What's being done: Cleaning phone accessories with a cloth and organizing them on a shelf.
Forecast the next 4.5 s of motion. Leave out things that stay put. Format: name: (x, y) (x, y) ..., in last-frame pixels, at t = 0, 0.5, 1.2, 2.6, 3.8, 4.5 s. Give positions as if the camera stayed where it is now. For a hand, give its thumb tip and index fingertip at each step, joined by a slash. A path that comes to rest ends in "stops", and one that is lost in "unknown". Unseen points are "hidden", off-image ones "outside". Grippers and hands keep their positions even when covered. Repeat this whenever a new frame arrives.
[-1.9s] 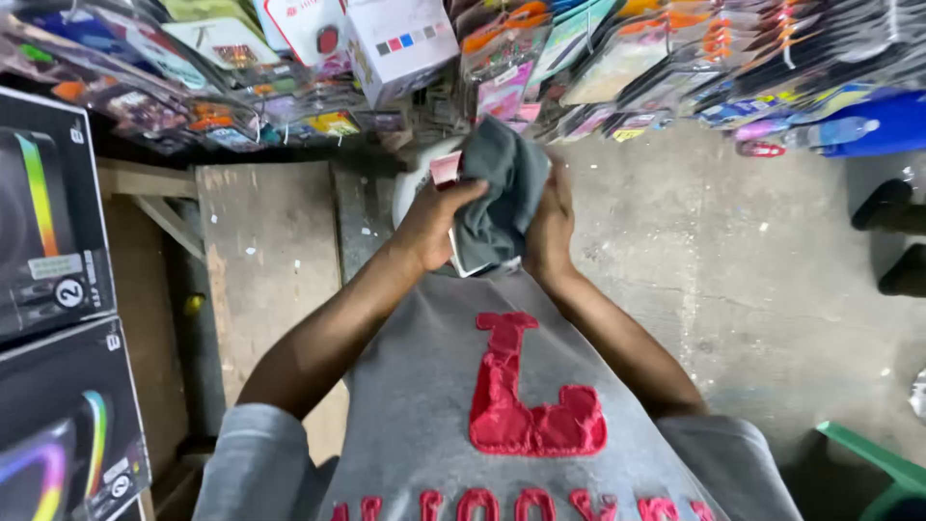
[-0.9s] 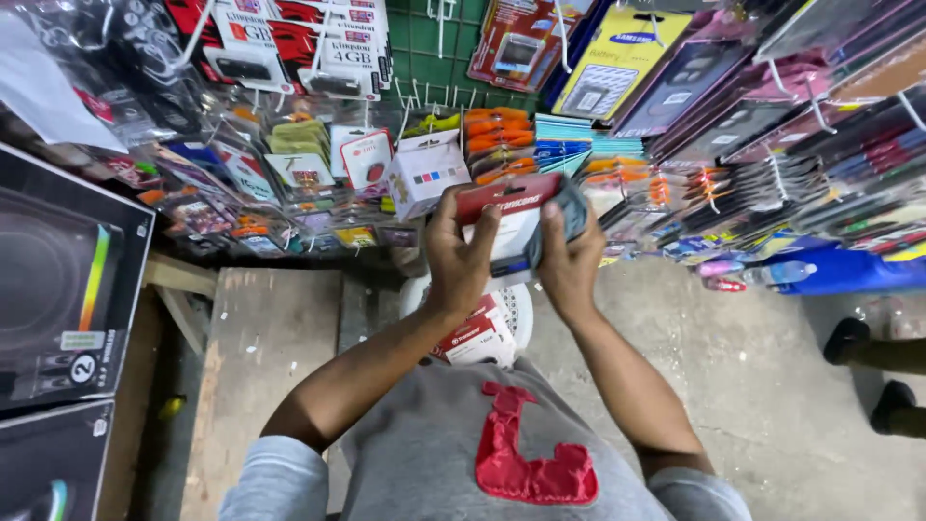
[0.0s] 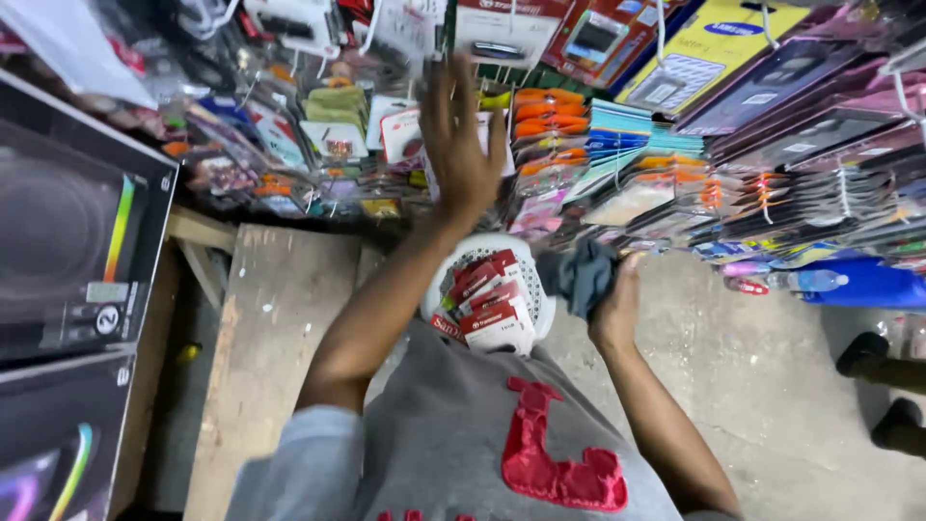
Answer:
grey cleaning cloth: (582, 275) (572, 317) (536, 339) (497, 277) (564, 123) (535, 80)
red and white Transcend flash drive pack: (498, 327) (498, 327) (500, 331) (505, 253) (543, 112) (486, 36)
right hand: (631, 256)/(594, 247) (597, 295)/(581, 301) (519, 354)/(533, 337) (516, 300)/(520, 257) (555, 97)/(547, 128) (509, 88)/(527, 89)

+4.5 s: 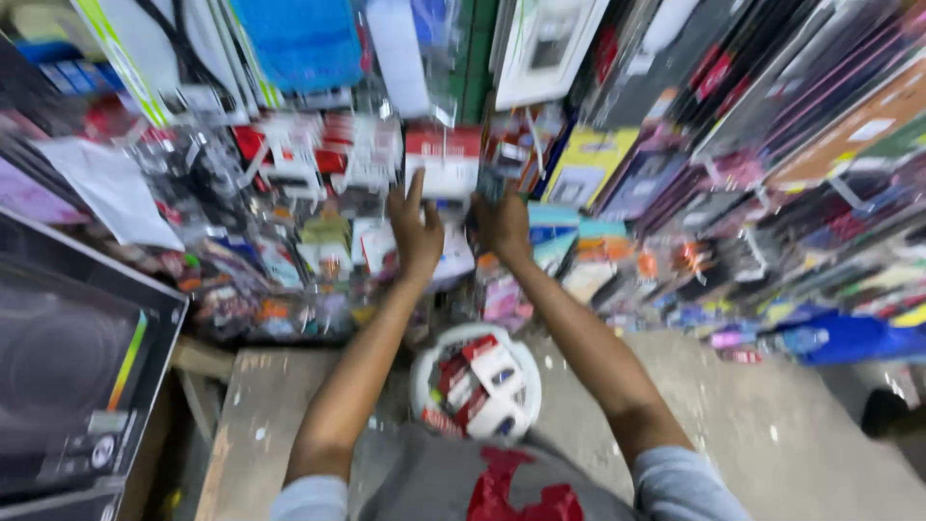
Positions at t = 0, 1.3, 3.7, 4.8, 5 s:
grey cleaning cloth: (492, 191) (521, 339) (500, 348) (519, 370) (580, 359)
red and white Transcend flash drive pack: (493, 418) (493, 418) (493, 418) (517, 414) (532, 399)
left hand: (430, 207)/(423, 172) (489, 364)/(487, 347) (471, 263)/(460, 243) (510, 418)/(502, 413) (517, 404)/(513, 404)
right hand: (471, 198)/(487, 198) (507, 346)/(523, 321) (524, 394)/(530, 371) (537, 376)/(538, 366) (581, 364)/(595, 337)

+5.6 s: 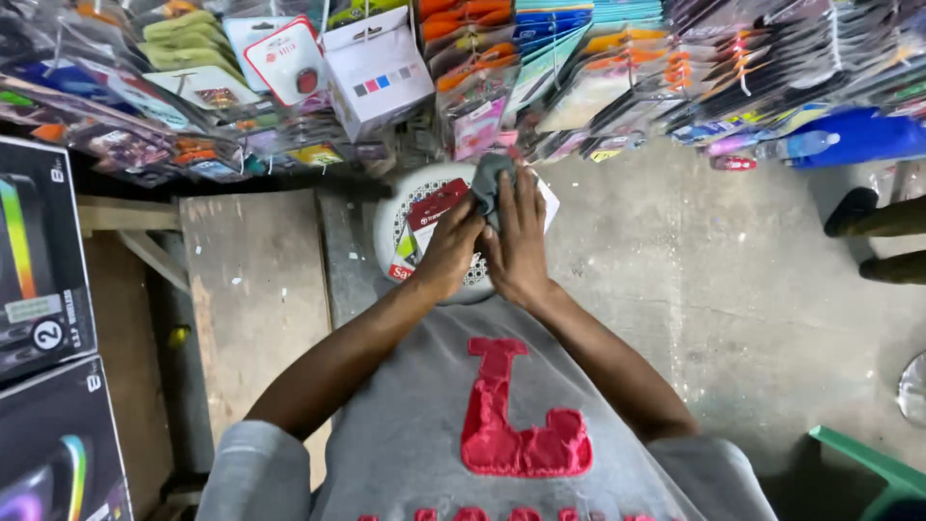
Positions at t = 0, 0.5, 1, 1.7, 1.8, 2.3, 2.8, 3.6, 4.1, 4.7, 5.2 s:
grey cleaning cloth: (492, 185) (506, 196) (446, 232) (436, 252) (436, 252) (436, 252) (455, 233) (476, 223) (473, 208) (436, 251) (427, 251)
red and white Transcend flash drive pack: (524, 203) (436, 170) (376, 152) outside outside hidden hidden hidden hidden hidden outside
red and white Transcend flash drive pack: (437, 220) (437, 220) (437, 220) (437, 220) (437, 220) (437, 220) (443, 218) (435, 218) (451, 195) (400, 195) outside
left hand: (484, 209)/(492, 181) (384, 137)/(392, 125) (319, 115)/(287, 94) outside outside (396, 175)/(408, 154) (425, 224)/(420, 208) (403, 180)/(405, 179) (455, 177)/(446, 177) (384, 166)/(370, 157) (368, 2)/outside
right hand: (493, 220)/(512, 171) (493, 219)/(485, 185) (463, 242)/(462, 193) outside outside (461, 170)/(453, 165) (455, 246)/(449, 221) (466, 234)/(463, 207) (435, 216)/(473, 203) (452, 231)/(459, 179) (400, 57)/outside

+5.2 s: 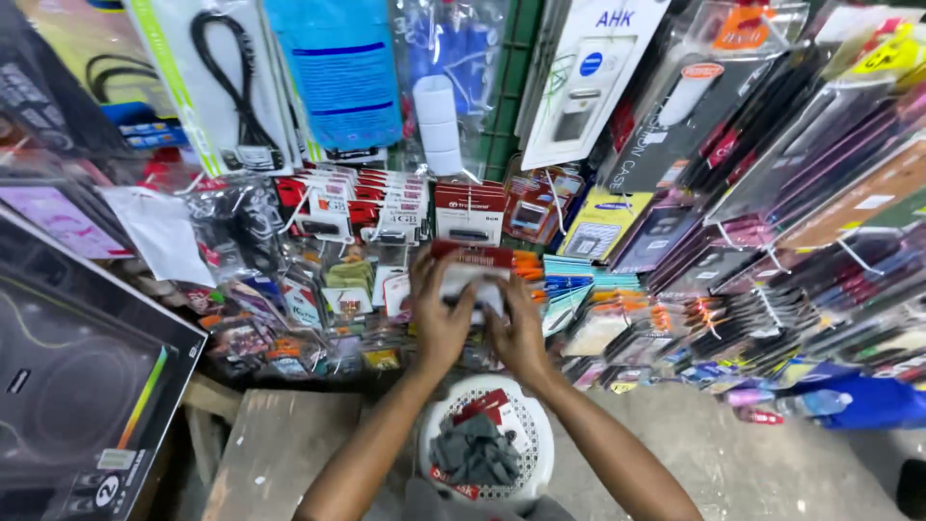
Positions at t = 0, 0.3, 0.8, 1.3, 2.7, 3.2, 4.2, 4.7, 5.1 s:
grey cleaning cloth: (475, 452) (475, 452) (475, 452) (503, 455) (484, 406) (490, 413) (480, 437) (480, 437) (487, 455)
red and white Transcend flash drive pack: (472, 278) (471, 241) hidden hidden hidden hidden (467, 188) hidden hidden
red and white Transcend flash drive pack: hidden hidden hidden (504, 436) (480, 407) (489, 401) (471, 240) (465, 225) (465, 225)
red and white Transcend flash drive pack: hidden hidden hidden (485, 384) (485, 384) (485, 384) (485, 384) (482, 398) (480, 406)
left hand: (474, 286)/(458, 258) (480, 257)/(460, 215) (472, 389)/(479, 379) (476, 444)/(476, 417) (475, 381)/(492, 379) (458, 374)/(472, 378) (459, 245)/(455, 215) (468, 327)/(474, 314) (462, 435)/(463, 404)
right hand: (484, 310)/(484, 278) (484, 270)/(486, 237) (510, 388)/(503, 389) (532, 473)/(513, 454) (499, 433)/(496, 401) (475, 453)/(483, 431) (481, 284)/(481, 245) (485, 345)/(483, 327) (504, 469)/(488, 441)

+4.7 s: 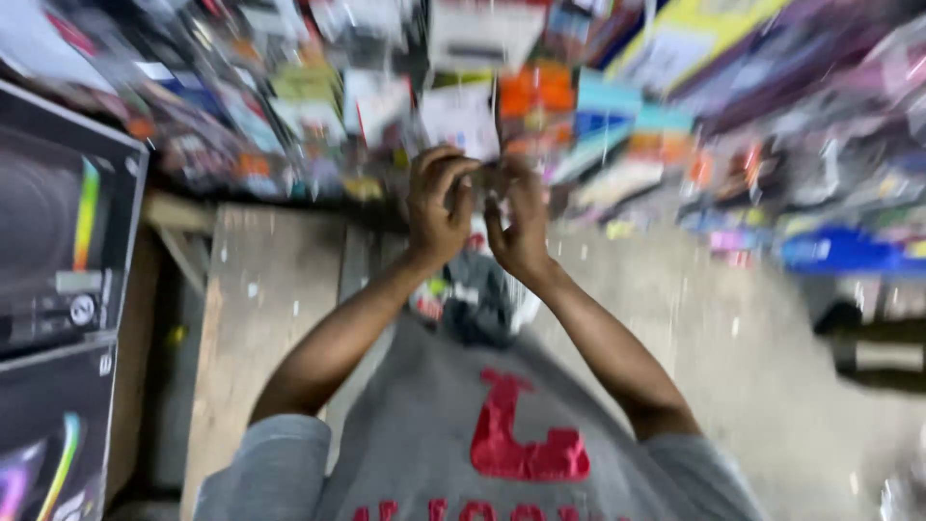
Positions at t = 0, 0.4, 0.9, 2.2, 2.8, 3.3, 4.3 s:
grey cleaning cloth: (477, 297) (471, 302) (480, 308) (518, 273) (461, 279) (454, 325) (453, 296)
red and white Transcend flash drive pack: (471, 251) (467, 253) (466, 277) (500, 246) (409, 242) (442, 53) hidden
left hand: (466, 179)/(476, 163) (446, 278)/(448, 249) (463, 270)/(462, 263) (476, 256)/(482, 246) (386, 237)/(384, 232) (471, 128)/(450, 50) (419, 300)/(411, 278)
right hand: (486, 203)/(485, 181) (486, 311)/(472, 286) (491, 296)/(484, 285) (531, 249)/(549, 221) (465, 299)/(484, 239) (468, 130)/(500, 62) (470, 316)/(461, 284)

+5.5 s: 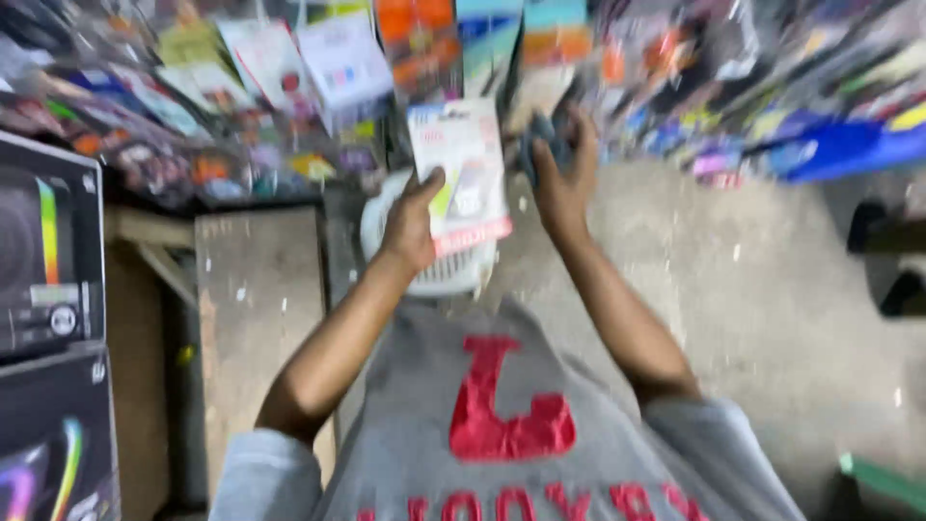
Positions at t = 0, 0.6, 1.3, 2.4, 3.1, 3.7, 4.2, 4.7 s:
grey cleaning cloth: (544, 149) (492, 199) (506, 168) (502, 200) (430, 256) (417, 262) stops
SanDisk memory card pack: (460, 174) (507, 136) (449, 157) (445, 158) (441, 144) (313, 90) outside outside
left hand: (440, 178)/(451, 164) (453, 152)/(498, 155) (425, 152)/(442, 158) (427, 155)/(410, 129) (405, 166)/(445, 156) (391, 128)/(264, 39) (374, 37)/outside (386, 20)/outside
right hand: (532, 153)/(557, 120) (474, 195)/(489, 182) (484, 163)/(526, 81) (476, 187)/(493, 144) (429, 223)/(466, 143) (413, 192)/(422, 177) (343, 9)/outside outside

